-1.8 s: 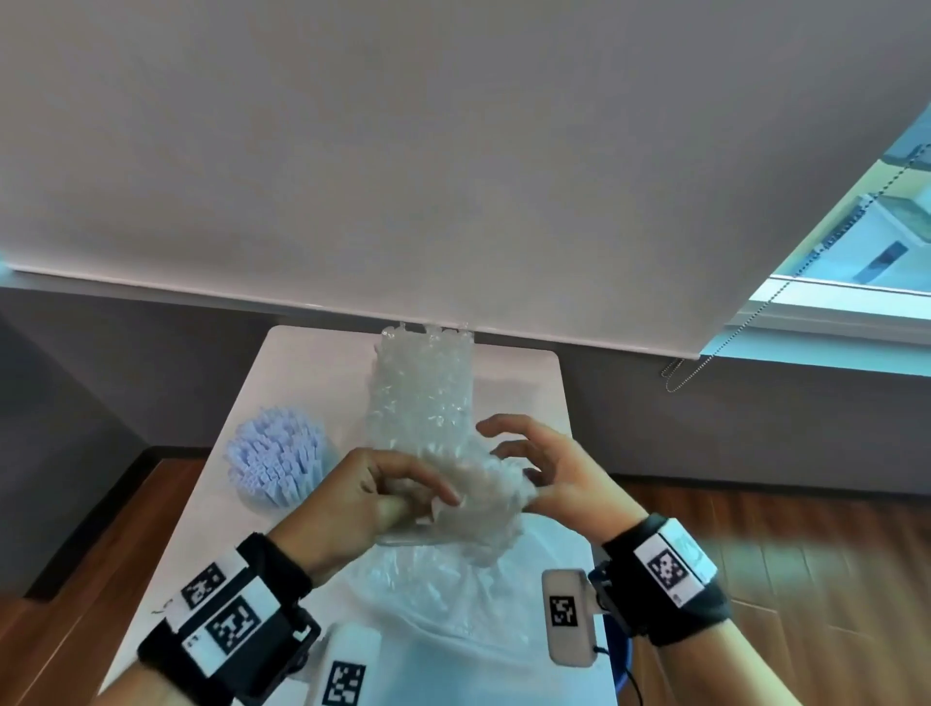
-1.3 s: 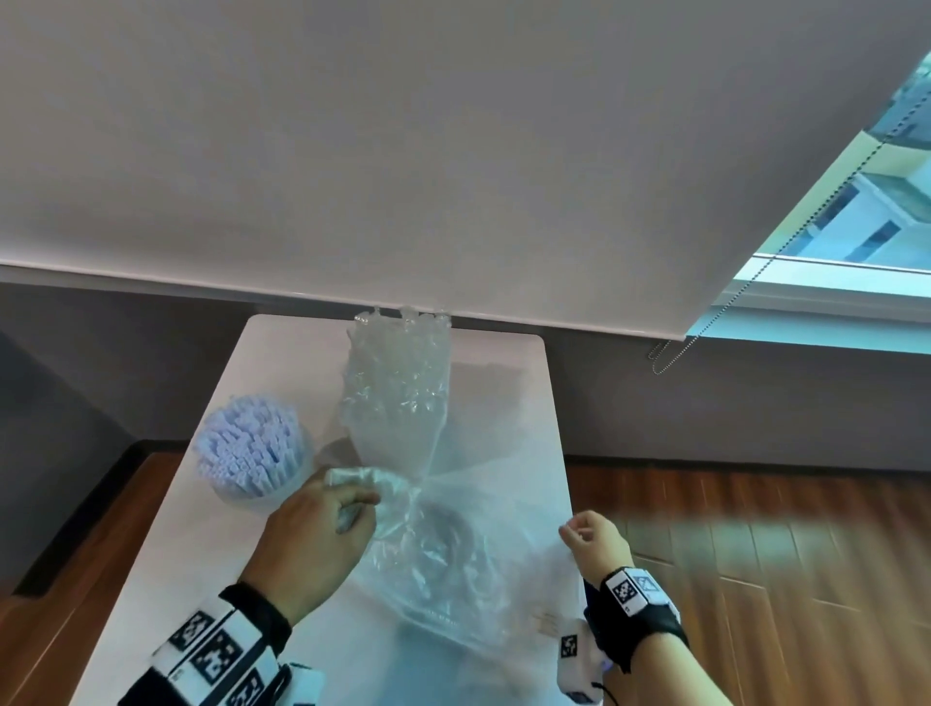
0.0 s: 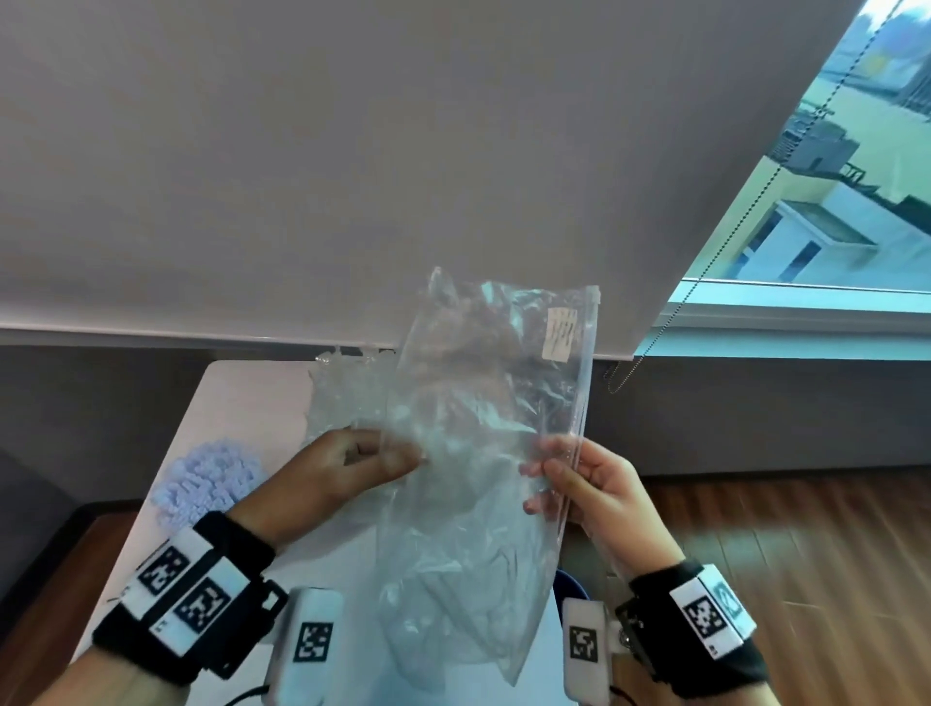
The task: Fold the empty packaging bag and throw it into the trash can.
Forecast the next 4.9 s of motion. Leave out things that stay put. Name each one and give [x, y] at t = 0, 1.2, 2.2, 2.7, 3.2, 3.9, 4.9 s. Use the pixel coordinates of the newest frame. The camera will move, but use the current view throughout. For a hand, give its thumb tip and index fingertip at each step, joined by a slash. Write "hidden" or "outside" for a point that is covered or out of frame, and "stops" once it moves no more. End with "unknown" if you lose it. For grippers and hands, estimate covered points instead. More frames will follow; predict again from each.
clear plastic packaging bag: [480, 473] [487, 461] [385, 418] [387, 493] [390, 476] [391, 441] [387, 445]
left hand: [423, 451]/[426, 464] [428, 469]/[446, 458] [402, 459]/[409, 396] [384, 489]/[416, 417] [367, 445]/[383, 464] [373, 465]/[384, 401] [317, 412]/[328, 427]
right hand: [553, 464]/[539, 447] [569, 374]/[552, 350] [408, 487]/[368, 409] [399, 481]/[387, 399] [454, 452]/[426, 460] [404, 441]/[431, 405] [358, 388]/[404, 377]

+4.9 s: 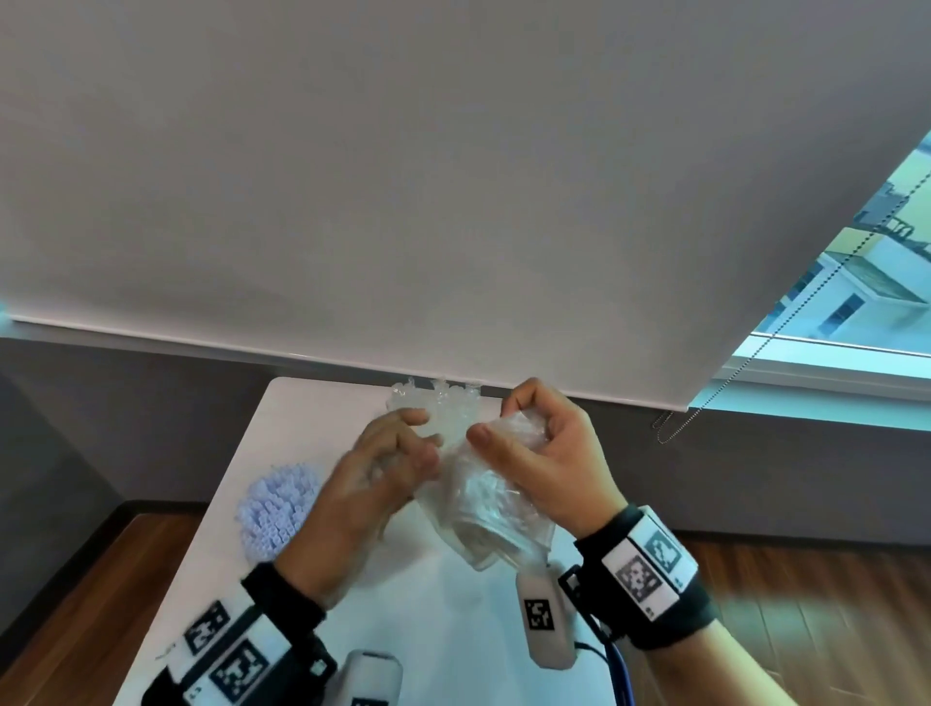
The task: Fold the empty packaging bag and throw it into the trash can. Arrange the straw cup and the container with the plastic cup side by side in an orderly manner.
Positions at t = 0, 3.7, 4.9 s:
cup of pale purple straws: [278, 512] [278, 512] [366, 395]
translucent container of clear plastic items: [436, 413] [436, 413] [442, 366]
left hand: [449, 462]/[438, 472] [319, 596]/[198, 530] [390, 424]/[344, 382]
right hand: [468, 435]/[507, 427] [463, 538]/[504, 468] [456, 414]/[510, 373]

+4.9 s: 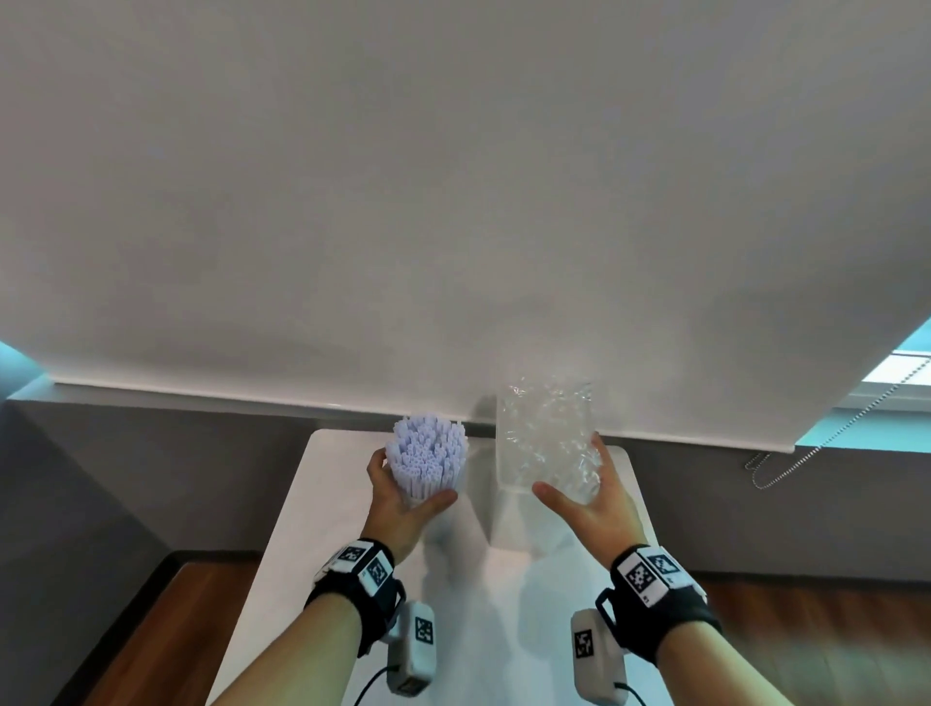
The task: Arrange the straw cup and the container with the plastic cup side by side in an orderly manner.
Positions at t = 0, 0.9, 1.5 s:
cup of pale purple straws: [426, 466] [440, 413] [441, 412]
translucent container of clear plastic items: [543, 463] [525, 416] [526, 418]
left hand: [454, 497]/[398, 446] [456, 442]/[413, 398] [470, 444]/[395, 387]
right hand: [535, 486]/[592, 428] [521, 436]/[572, 387] [519, 437]/[575, 387]

